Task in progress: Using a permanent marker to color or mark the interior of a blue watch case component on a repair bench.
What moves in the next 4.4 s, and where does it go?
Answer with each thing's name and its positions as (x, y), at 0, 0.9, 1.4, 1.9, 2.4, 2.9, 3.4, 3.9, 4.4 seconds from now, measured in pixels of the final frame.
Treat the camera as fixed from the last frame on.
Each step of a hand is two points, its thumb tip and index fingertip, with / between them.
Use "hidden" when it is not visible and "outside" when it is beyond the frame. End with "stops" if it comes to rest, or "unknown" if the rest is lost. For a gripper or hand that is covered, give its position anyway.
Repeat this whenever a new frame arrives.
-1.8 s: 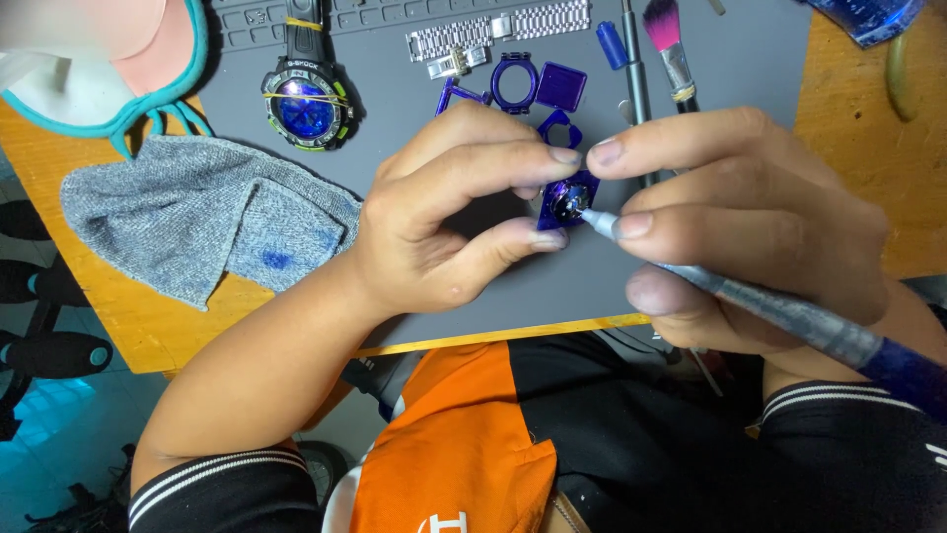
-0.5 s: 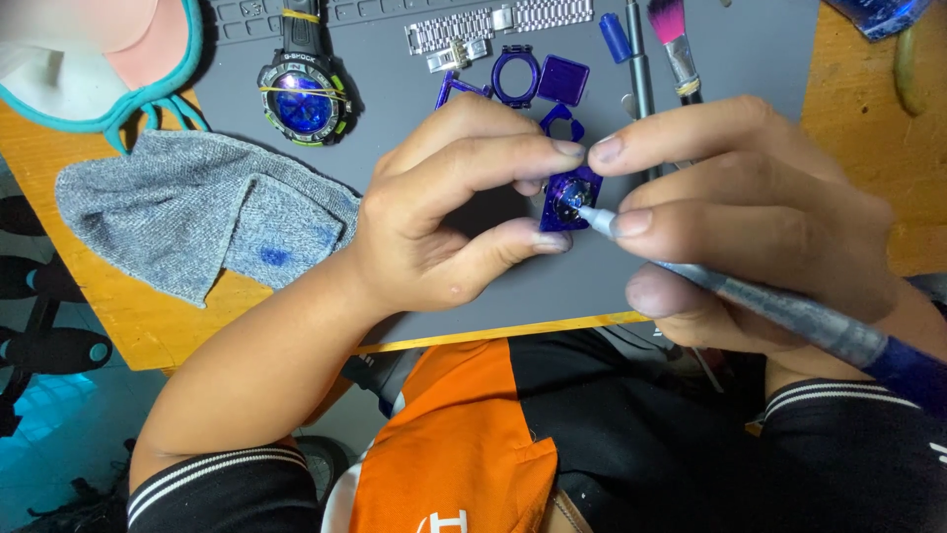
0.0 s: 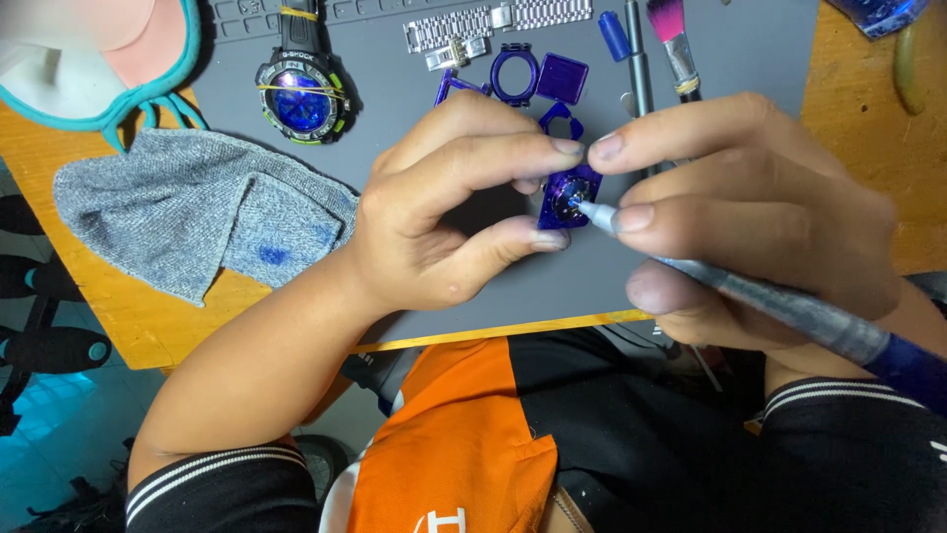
silver and blue marker pen: (802, 312) (806, 309) (804, 309) (809, 312) (802, 312) (808, 310) (810, 309) (811, 306) (818, 294)
right hand: (647, 278)/(638, 221) (648, 283)/(649, 226) (647, 283)/(645, 228) (651, 287)/(650, 231) (646, 282)/(644, 228) (648, 288)/(645, 233) (646, 285)/(646, 231) (649, 282)/(648, 230) (656, 279)/(658, 224)

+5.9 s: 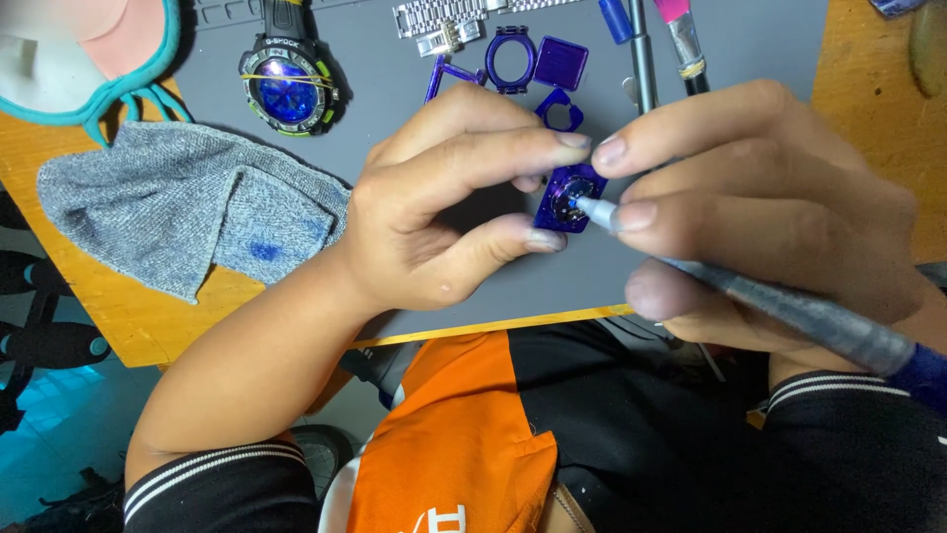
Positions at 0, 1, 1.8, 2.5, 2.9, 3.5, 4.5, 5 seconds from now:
silver and blue marker pen: (817, 317) (817, 315) (849, 311) (843, 311) (846, 308) (846, 310) stops
right hand: (635, 282)/(644, 221) (645, 281)/(647, 218) (657, 282)/(663, 224) (651, 292)/(654, 230) (651, 291)/(651, 233) (658, 287)/(650, 236) (656, 293)/(645, 239) (660, 291)/(656, 237)

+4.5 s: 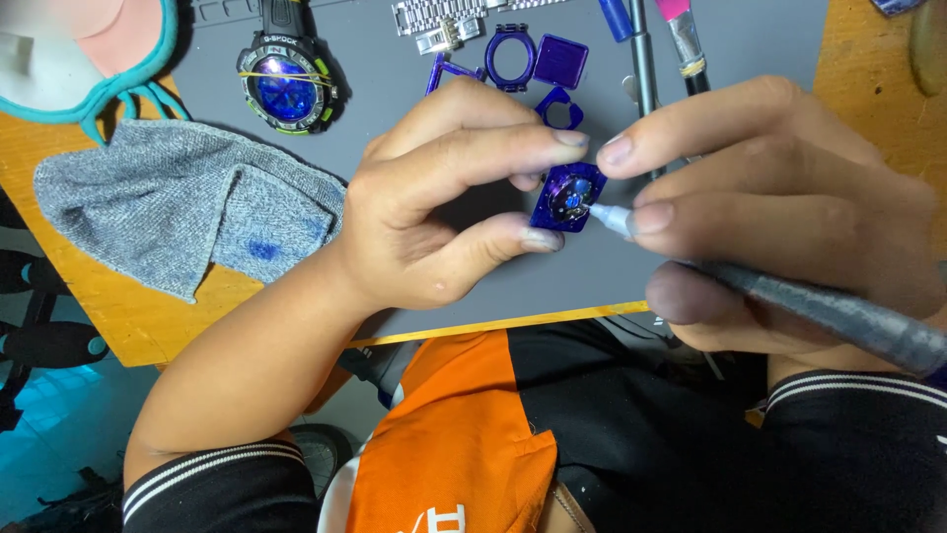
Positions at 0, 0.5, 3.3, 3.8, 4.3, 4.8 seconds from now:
blue square watch case with movement: (568, 197) (570, 197) (570, 196) (543, 154) (561, 183) (560, 203)
silver and blue marker pen: (843, 312) (849, 311) hidden (850, 271) (877, 279) (916, 192)
left hand: (551, 230)/(565, 144) (553, 232)/(567, 141) (548, 229)/(566, 139) (520, 192)/(543, 95) (558, 228)/(534, 128) (567, 232)/(531, 163)

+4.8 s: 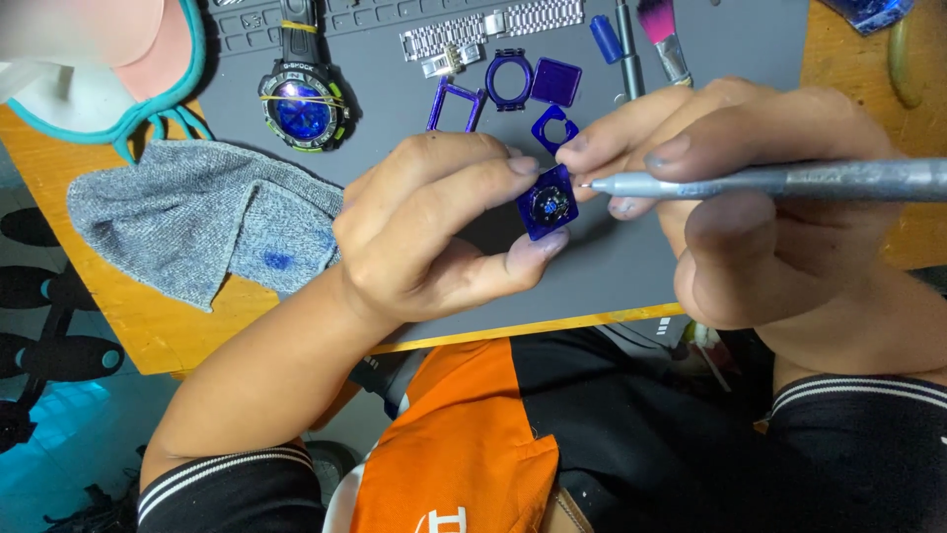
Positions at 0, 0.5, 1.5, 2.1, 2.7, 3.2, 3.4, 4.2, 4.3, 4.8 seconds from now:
silver and blue marker pen: (836, 181) (819, 234) (799, 294) (799, 296) (801, 297) (798, 299) stops
right hand: (731, 205)/(673, 165) (677, 266)/(651, 196) (639, 289)/(637, 235) (641, 290)/(632, 237) (646, 296)/(635, 241) (636, 296)/(632, 242) (643, 296)/(632, 242) stops

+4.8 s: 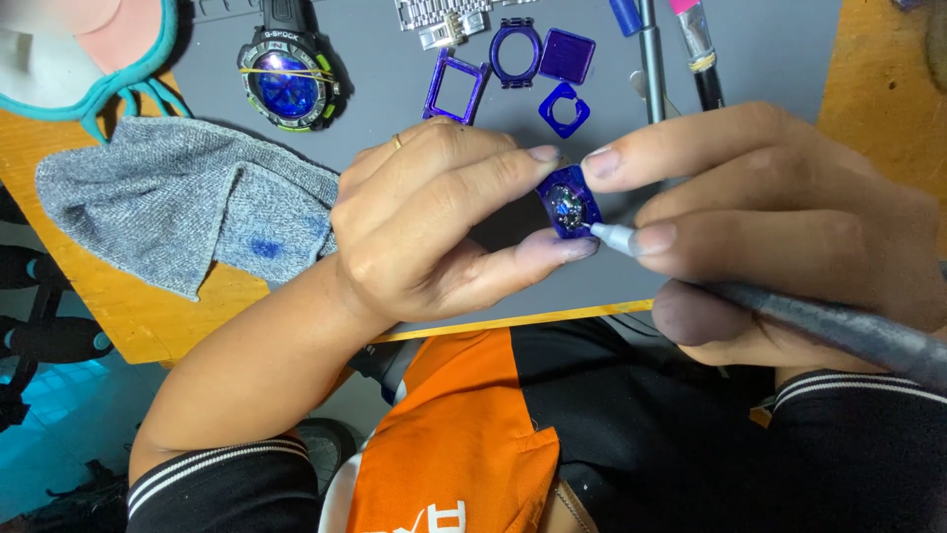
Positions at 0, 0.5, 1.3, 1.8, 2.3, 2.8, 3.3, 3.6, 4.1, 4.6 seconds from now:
blue square watch case with movement: (570, 203) (568, 203) (565, 197) (556, 172) (553, 178) (551, 195) stops
silver and blue marker pen: (849, 326) (845, 327) (853, 314) (862, 293) (814, 324) (791, 351) (765, 355) (782, 349) (799, 341) (802, 339)
left hand: (586, 241)/(543, 161) (585, 240)/(542, 161) (587, 237)/(539, 154) (578, 210)/(520, 135) (569, 224)/(516, 150) (584, 240)/(507, 185) (578, 241)/(513, 193) stops
right hand: (666, 316)/(654, 254) (658, 319)/(648, 251) (667, 310)/(654, 246) (683, 270)/(660, 203) (656, 297)/(650, 229) (636, 313)/(639, 243) (631, 307)/(630, 250) (629, 308)/(637, 245) (634, 307)/(640, 241) (638, 307)/(643, 241)

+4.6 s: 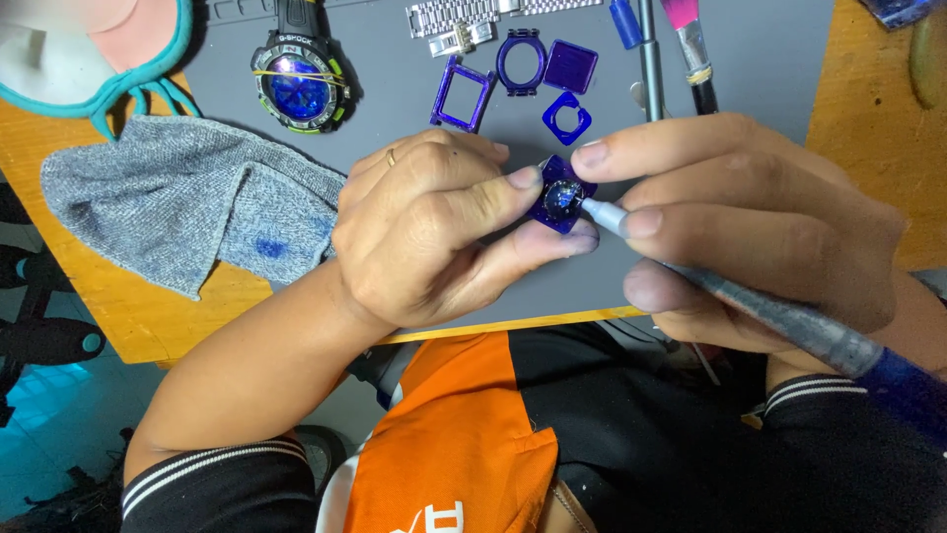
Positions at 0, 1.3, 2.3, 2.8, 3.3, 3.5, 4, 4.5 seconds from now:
silver and blue marker pen: (796, 323) (792, 325) (809, 315) (837, 361) (840, 347) (844, 345) (825, 329) (826, 315)
left hand: (589, 237)/(526, 190) (591, 236)/(525, 193) (589, 237)/(526, 190) (586, 250)/(520, 205) (584, 248)/(527, 204) (586, 250)/(527, 204) (582, 248)/(531, 197) (578, 253)/(534, 189)
right hand: (642, 296)/(649, 233) (638, 292)/(648, 231) (654, 299)/(657, 237) (641, 298)/(645, 247) (648, 294)/(657, 242) (654, 287)/(661, 242) (649, 295)/(635, 246) (647, 293)/(636, 249)

